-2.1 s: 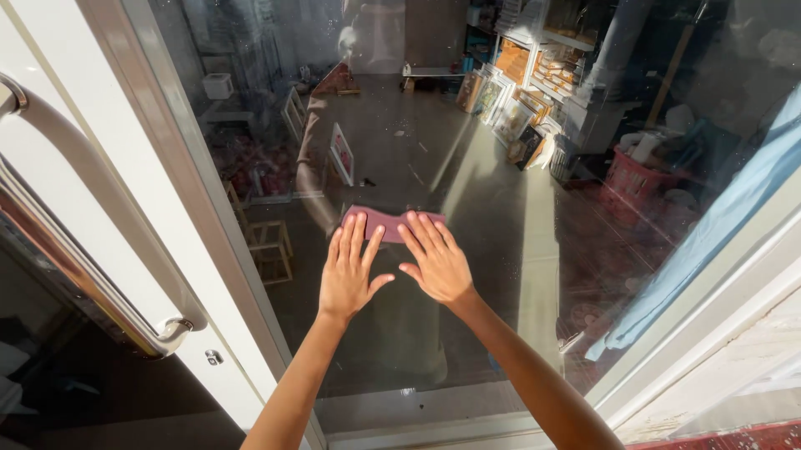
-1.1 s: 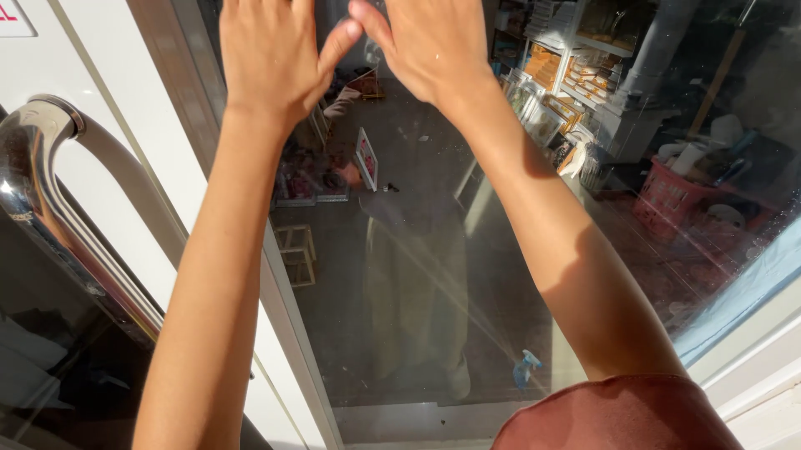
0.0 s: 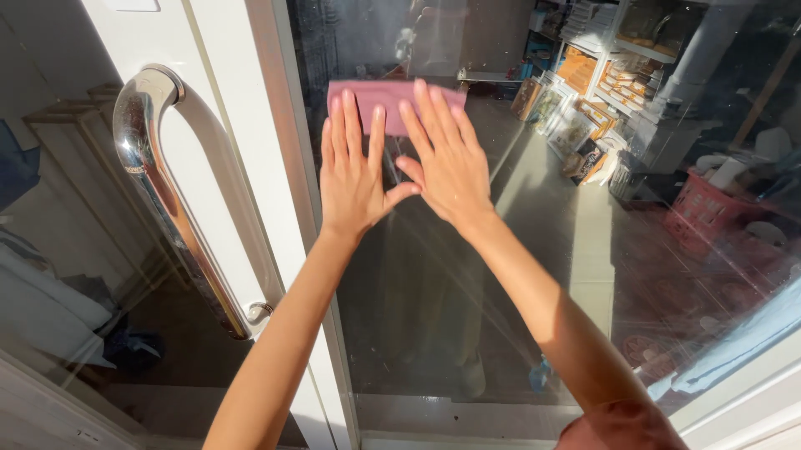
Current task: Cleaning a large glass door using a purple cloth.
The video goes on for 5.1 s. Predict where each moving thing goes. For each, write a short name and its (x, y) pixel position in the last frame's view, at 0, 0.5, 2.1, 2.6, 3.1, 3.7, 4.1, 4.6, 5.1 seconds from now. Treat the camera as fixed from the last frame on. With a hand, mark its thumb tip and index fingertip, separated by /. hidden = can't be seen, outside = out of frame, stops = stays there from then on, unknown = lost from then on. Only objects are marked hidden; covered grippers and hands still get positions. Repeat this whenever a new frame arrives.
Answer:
purple cloth: (394, 106) hidden hidden (582, 249) (622, 223) (744, 106) (628, 275) (635, 295) (671, 286)
left hand: (424, 184)/(374, 106) (398, 33)/outside (696, 20)/outside (590, 317)/(568, 249) (624, 283)/(611, 219) (769, 198)/(724, 110) (638, 329)/(620, 271) (640, 347)/(630, 297) outside
right hand: (399, 162)/(406, 101) (370, 4)/(404, 11) unknown

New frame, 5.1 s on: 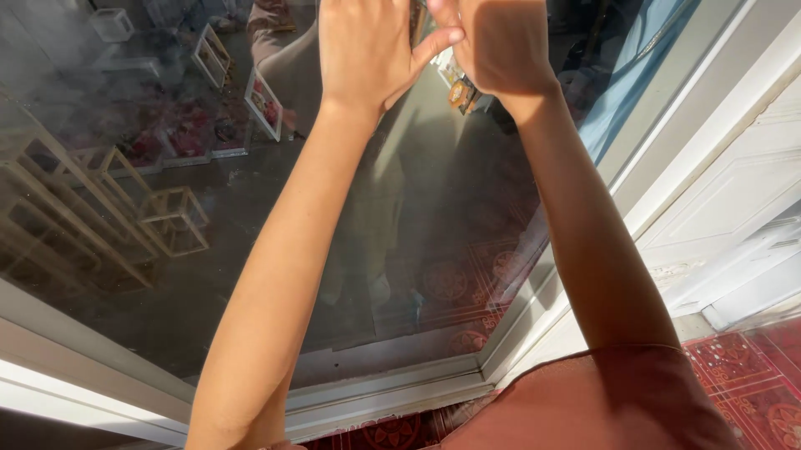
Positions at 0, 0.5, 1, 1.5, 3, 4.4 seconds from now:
purple cloth: (394, 211) (425, 195) (433, 215) hidden hidden hidden
left hand: (466, 37)/outside (443, 254)/(415, 200) (442, 268)/(425, 218) (570, 52)/outside unknown
right hand: (432, 14)/(452, 9) (425, 230)/(430, 192) (431, 245)/(438, 214) (509, 17)/outside (589, 34)/outside (621, 54)/(627, 37)

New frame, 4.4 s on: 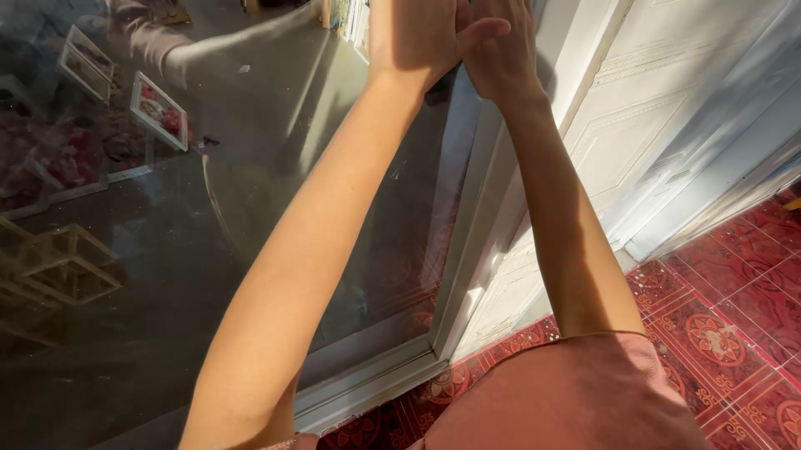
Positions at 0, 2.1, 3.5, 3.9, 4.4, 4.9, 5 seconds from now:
purple cloth: hidden hidden (355, 241) (367, 320) (378, 244) (388, 228) (385, 255)
left hand: (512, 41)/(437, 39) (389, 300)/(350, 267) (395, 293)/(342, 235) (378, 361)/(362, 319) (389, 295)/(365, 254) (404, 274)/(369, 233) (396, 304)/(379, 262)
right hand: (457, 9)/outside (374, 292)/(381, 266) (351, 262)/(359, 234) (367, 344)/(372, 316) (374, 268)/(390, 248) (392, 237)/(400, 221) (386, 281)/(398, 253)

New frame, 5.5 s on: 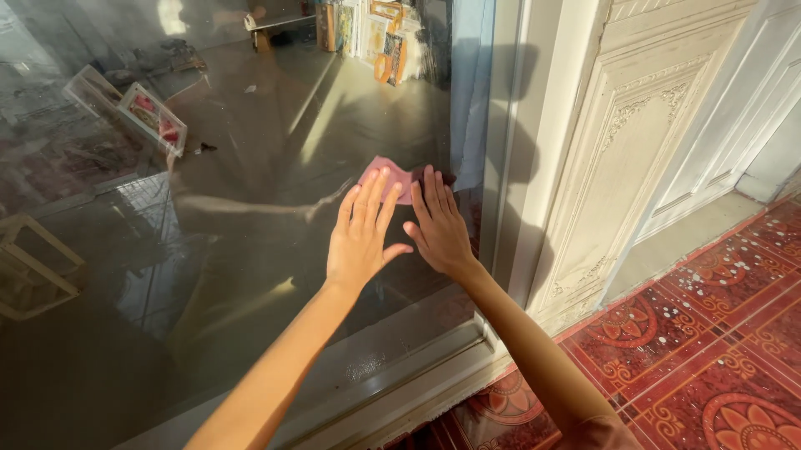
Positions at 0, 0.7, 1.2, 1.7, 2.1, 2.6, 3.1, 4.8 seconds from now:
purple cloth: (402, 184) (469, 9) (441, 228) (478, 169) (516, 108) (474, 250) hidden hidden
left hand: (412, 249)/(396, 181) (483, 104)/outside (437, 299)/(429, 230) (515, 36)/(469, 58) (520, 193)/(511, 105) (464, 308)/(465, 249) (558, 98)/(497, 99) (216, 120)/(130, 55)
right hand: (405, 222)/(415, 182) (459, 75)/(478, 16) (427, 264)/(441, 228) (499, 41)/(501, 53) (506, 165)/(525, 122) (453, 277)/(473, 246) (507, 79)/(516, 76) unknown

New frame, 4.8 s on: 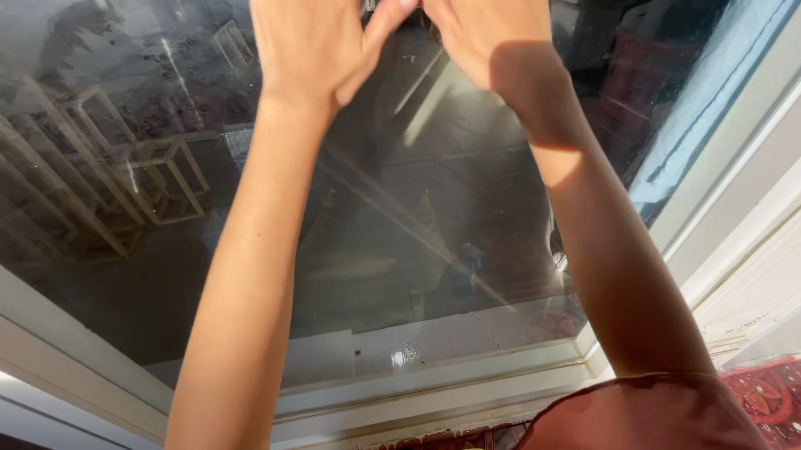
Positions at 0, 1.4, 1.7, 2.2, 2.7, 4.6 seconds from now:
purple cloth: hidden hidden (330, 183) (310, 122) hidden hidden

